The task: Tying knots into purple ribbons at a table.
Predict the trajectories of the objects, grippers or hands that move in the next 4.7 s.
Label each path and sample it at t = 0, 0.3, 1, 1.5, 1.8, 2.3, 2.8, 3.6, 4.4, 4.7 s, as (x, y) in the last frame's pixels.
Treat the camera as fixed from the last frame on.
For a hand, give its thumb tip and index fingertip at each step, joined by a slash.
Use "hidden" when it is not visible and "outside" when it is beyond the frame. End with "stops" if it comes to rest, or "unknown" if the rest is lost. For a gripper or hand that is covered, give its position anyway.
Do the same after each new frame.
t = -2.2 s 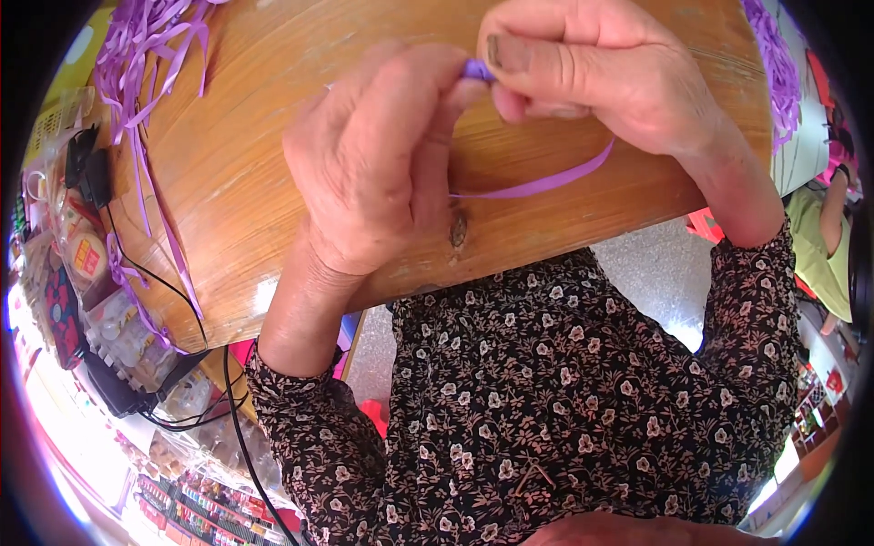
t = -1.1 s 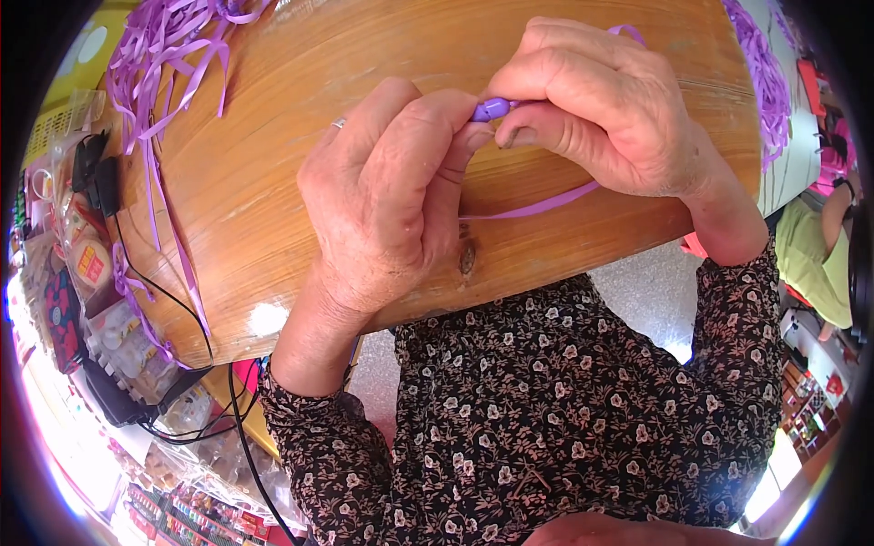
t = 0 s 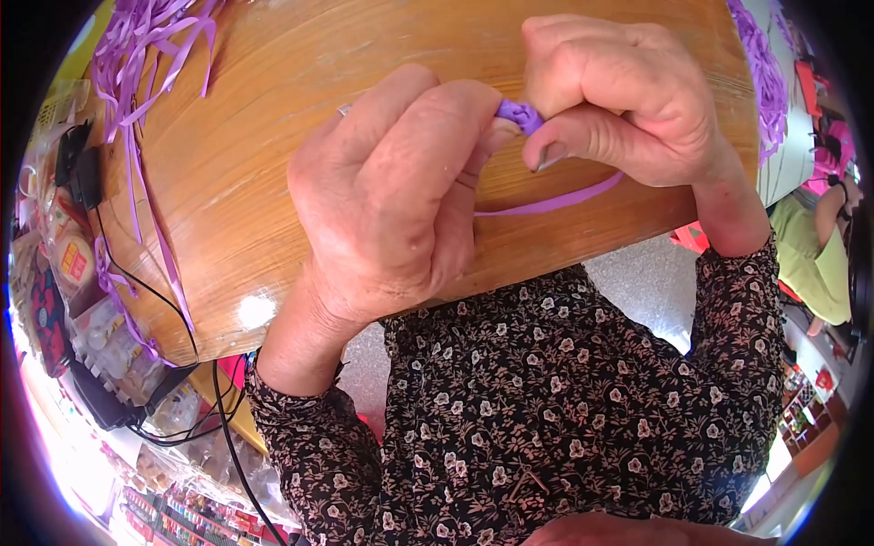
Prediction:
purple ribbon with bead: (518, 115) (523, 110) (510, 99) (512, 105) (513, 114) (528, 127) (507, 73) (504, 78) (516, 81) (503, 89)
left hand: (484, 124)/(486, 102) (480, 126)/(482, 99) (501, 114)/(495, 90) (496, 116)/(494, 94) (492, 119)/(501, 98) (502, 134)/(510, 115) (475, 101)/(473, 84) (468, 92)/(483, 72) (487, 100)/(499, 77) (476, 110)/(489, 88)
right hand: (532, 118)/(525, 88) (538, 120)/(529, 79) (566, 113)/(550, 75) (576, 115)/(559, 80) (571, 129)/(556, 99) (580, 152)/(578, 124) (562, 91)/(542, 51) (561, 87)/(543, 56) (582, 82)/(548, 29) (560, 87)/(547, 54)

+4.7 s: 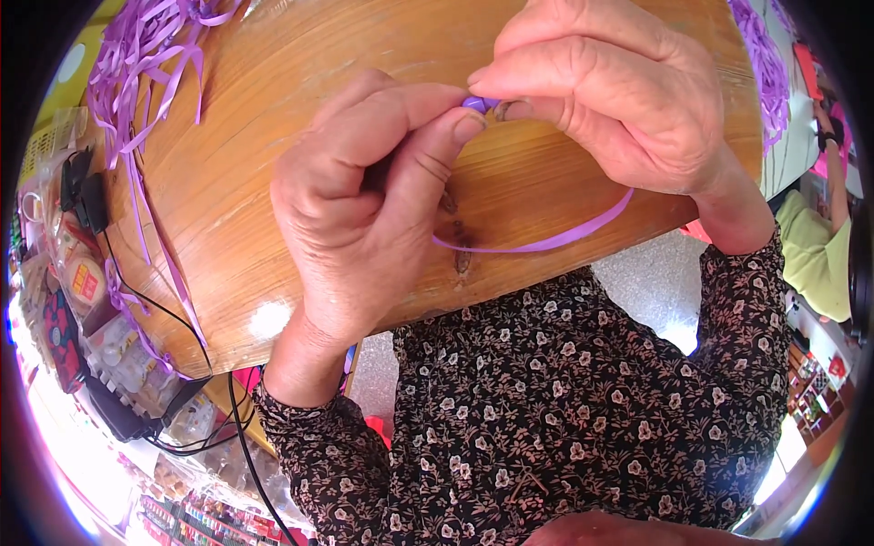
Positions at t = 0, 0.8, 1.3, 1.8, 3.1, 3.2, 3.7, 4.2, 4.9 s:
purple ribbon with bead: (478, 104) (477, 66) (485, 102) (494, 104) (486, 109) (488, 108) (486, 89) (477, 104) (472, 96)
left hand: (455, 126)/(466, 102) (441, 96)/(461, 79) (459, 115)/(474, 92) (466, 116)/(484, 89) (458, 121)/(471, 106) (460, 120)/(472, 105) (451, 110)/(461, 89) (459, 121)/(467, 94) (452, 106)/(463, 84)
right hand: (536, 97)/(516, 65) (544, 109)/outside (536, 78)/(505, 28) (526, 116)/(509, 45) (557, 153)/(537, 89) (564, 152)/(540, 91) (535, 95)/(512, 63) (537, 104)/(509, 74) (532, 99)/(514, 64)

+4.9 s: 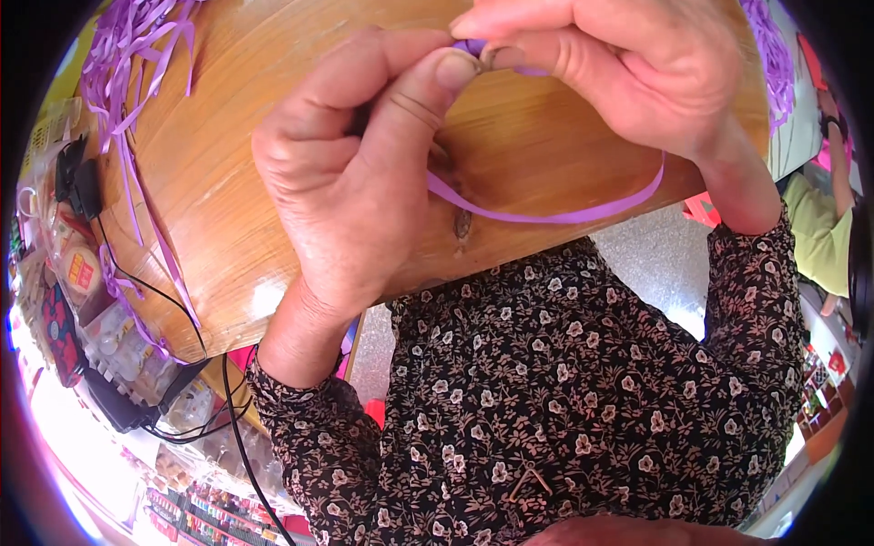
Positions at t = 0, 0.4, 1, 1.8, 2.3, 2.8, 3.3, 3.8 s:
purple ribbon with bead: (471, 48) (460, 19) (469, 37) (487, 65) (493, 65) (460, 35) (461, 41) (433, 45)
left hand: (451, 60)/(461, 38) (436, 43)/(452, 31) (446, 50)/(451, 30) (454, 78)/(462, 50) (462, 80)/(467, 57) (439, 53)/(431, 43) (451, 72)/(450, 41) (427, 64)/(429, 41)
right hand: (533, 50)/(513, 13) (517, 42)/outside (545, 41)/outside (537, 74)/(532, 31) (508, 53)/(498, 86) (546, 49)/outside (496, 34)/(469, 5) (489, 60)/(479, 28)

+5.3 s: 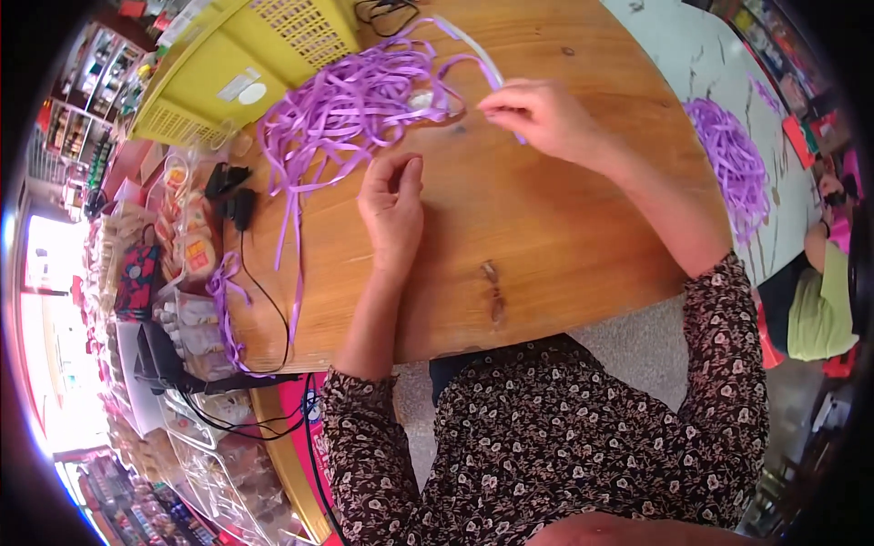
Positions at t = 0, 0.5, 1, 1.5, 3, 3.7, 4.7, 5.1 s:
purple ribbon with bead: hidden (381, 140) (404, 142) (388, 157) (480, 158) (511, 168) (518, 176) (516, 182)
left hand: (417, 160)/(418, 160) (333, 158)/(354, 162) (369, 152)/(372, 153) (350, 159)/(350, 158) (476, 177)/(472, 170) (503, 168)/(512, 148) (503, 185)/(505, 183) (513, 188)/(515, 184)
right hand: (496, 116)/(488, 108) (386, 132)/(393, 122) (414, 116)/(410, 115) (414, 139)/(414, 129) (556, 134)/(544, 131) (525, 191)/(526, 174) (545, 167)/(536, 148) (543, 188)/(532, 172)

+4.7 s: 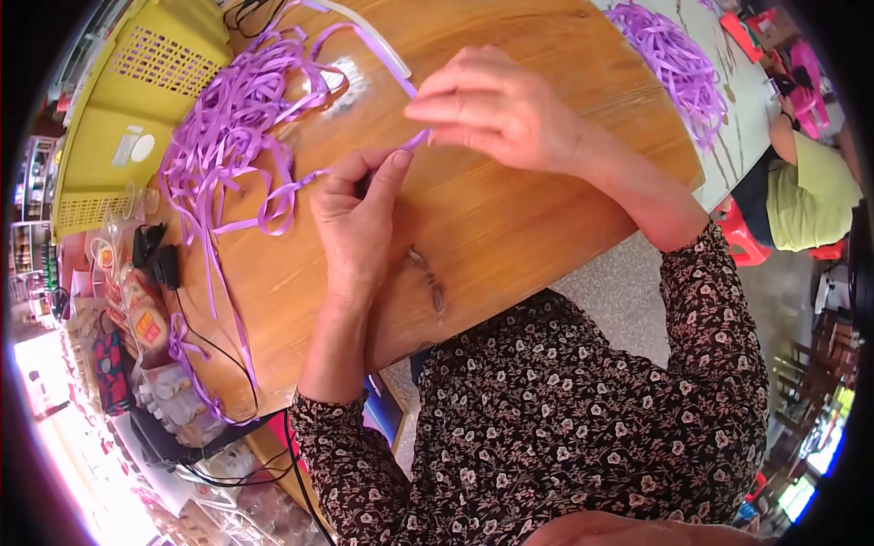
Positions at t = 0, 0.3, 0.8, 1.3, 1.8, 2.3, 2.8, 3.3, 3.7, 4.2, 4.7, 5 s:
purple ribbon with bead: (414, 142) (414, 149) (430, 146) (399, 132) (405, 145) (405, 148) (412, 157) (423, 149) (407, 151) (411, 142) (404, 140) (400, 143)
left hand: (399, 158)/(403, 154) (413, 158)/(415, 151) (413, 152)/(411, 149) (406, 147)/(400, 137) (416, 155)/(413, 152) (404, 157)/(408, 152) (418, 156)/(424, 151) (426, 156)/(424, 153) (417, 153)/(414, 149) (398, 160)/(405, 148) (396, 150)/(400, 141) (394, 152)/(400, 141)
right hand: (442, 121)/(423, 103) (450, 146)/(429, 133) (466, 153)/(442, 148) (431, 145)/(397, 130) (431, 153)/(403, 139) (426, 163)/(399, 143) (443, 147)/(419, 149) (439, 144)/(430, 126) (433, 150)/(432, 140) (431, 129)/(422, 136) (432, 136)/(425, 131) (436, 151)/(425, 146)

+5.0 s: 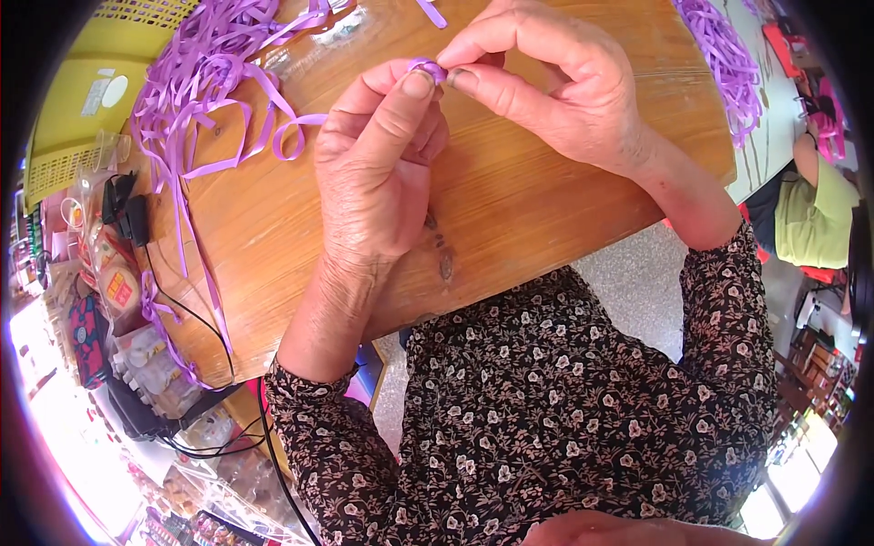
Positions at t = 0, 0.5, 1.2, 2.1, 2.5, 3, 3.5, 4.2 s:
purple ribbon with bead: (426, 68) (433, 75) (433, 78) (452, 82) (456, 83) (465, 95) (420, 117) (364, 73)
left hand: (414, 80)/(423, 68) (422, 87)/(434, 70) (422, 83)/(432, 76) (444, 92)/(449, 75) (439, 97)/(440, 82) (458, 97)/(459, 87) (455, 101)/(448, 104) (334, 50)/(377, 43)
right hand: (475, 83)/(465, 73) (485, 77)/(464, 52) (468, 98)/(459, 83) (492, 93)/(492, 82) (493, 76)/(491, 67) (477, 74)/(459, 51) (516, 60)/(503, 45) (502, 55)/outside

